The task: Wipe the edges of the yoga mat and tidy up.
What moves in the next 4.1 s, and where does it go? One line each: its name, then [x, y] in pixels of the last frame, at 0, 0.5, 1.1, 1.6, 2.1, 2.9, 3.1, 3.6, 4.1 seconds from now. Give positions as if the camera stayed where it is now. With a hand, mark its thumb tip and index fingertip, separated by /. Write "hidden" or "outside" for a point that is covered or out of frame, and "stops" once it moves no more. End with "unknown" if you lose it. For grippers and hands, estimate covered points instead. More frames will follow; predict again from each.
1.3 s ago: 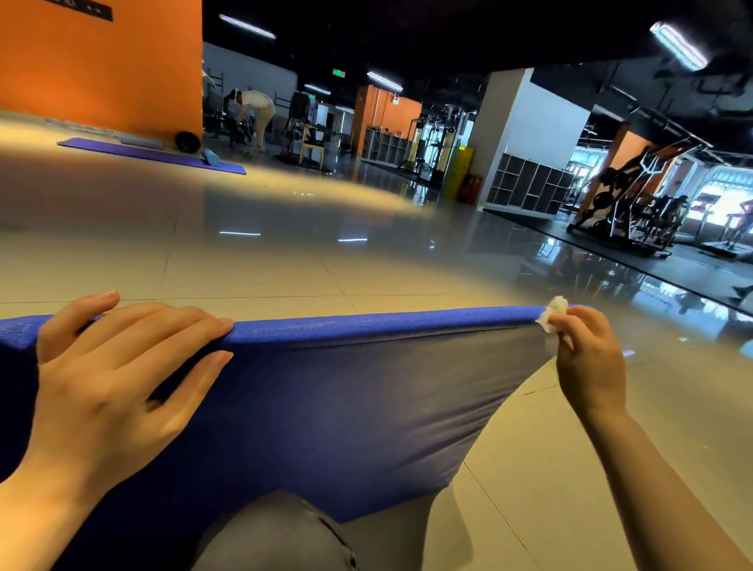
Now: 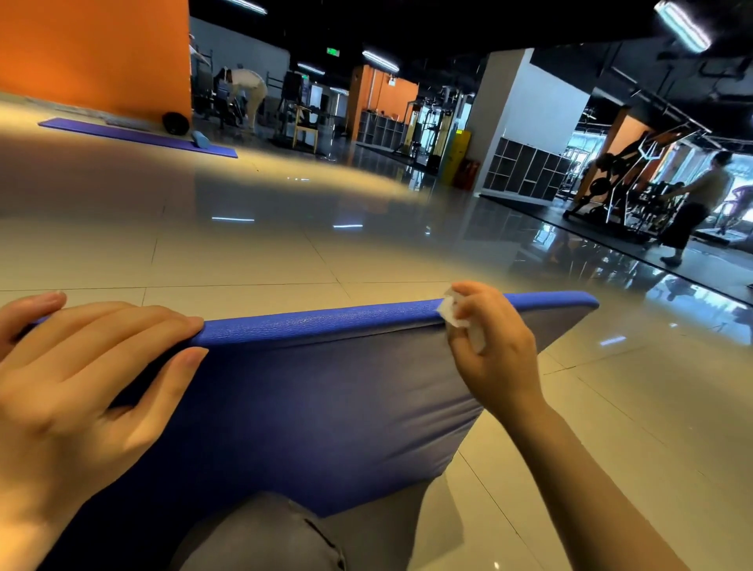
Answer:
blue yoga mat: hidden hidden [267, 419] [264, 415] [266, 410] [266, 413] [268, 410] [279, 408] [269, 410]
white wipe: hidden hidden [547, 300] [562, 310] [478, 300] [543, 284] [551, 283] [535, 289] [466, 280]

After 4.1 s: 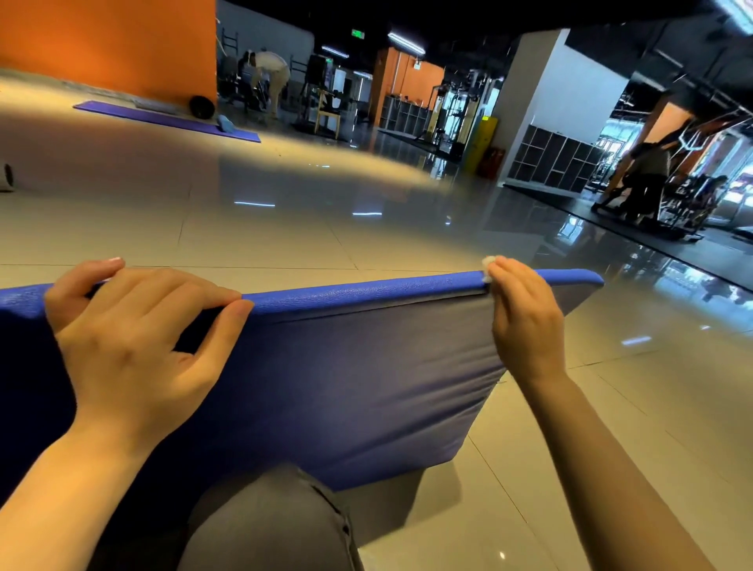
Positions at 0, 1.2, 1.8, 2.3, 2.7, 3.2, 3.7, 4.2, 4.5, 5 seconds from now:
blue yoga mat: [294, 383] [247, 427] [251, 422] [241, 417] [224, 409] [240, 416] [181, 410] [153, 414] [137, 262] [131, 343]
white wipe: [488, 267] [386, 301] [327, 316] [265, 332] [299, 310] [11, 321] [336, 279] hidden hidden hidden
left hand: [227, 293]/[222, 304] [230, 320]/[223, 329] [224, 322]/[221, 325] [224, 327]/[224, 316] [152, 342]/[146, 282] [46, 342]/outside [64, 339]/[10, 293] outside outside [57, 397]/[70, 389]
right hand: [500, 284]/[495, 264] [400, 303]/[389, 296] [429, 314]/[410, 298] [290, 331]/[279, 310] [329, 311]/[310, 284] [75, 311]/[68, 297] [351, 290]/[347, 267] [285, 301]/[298, 277] [282, 149]/[280, 125] [299, 360]/[284, 341]

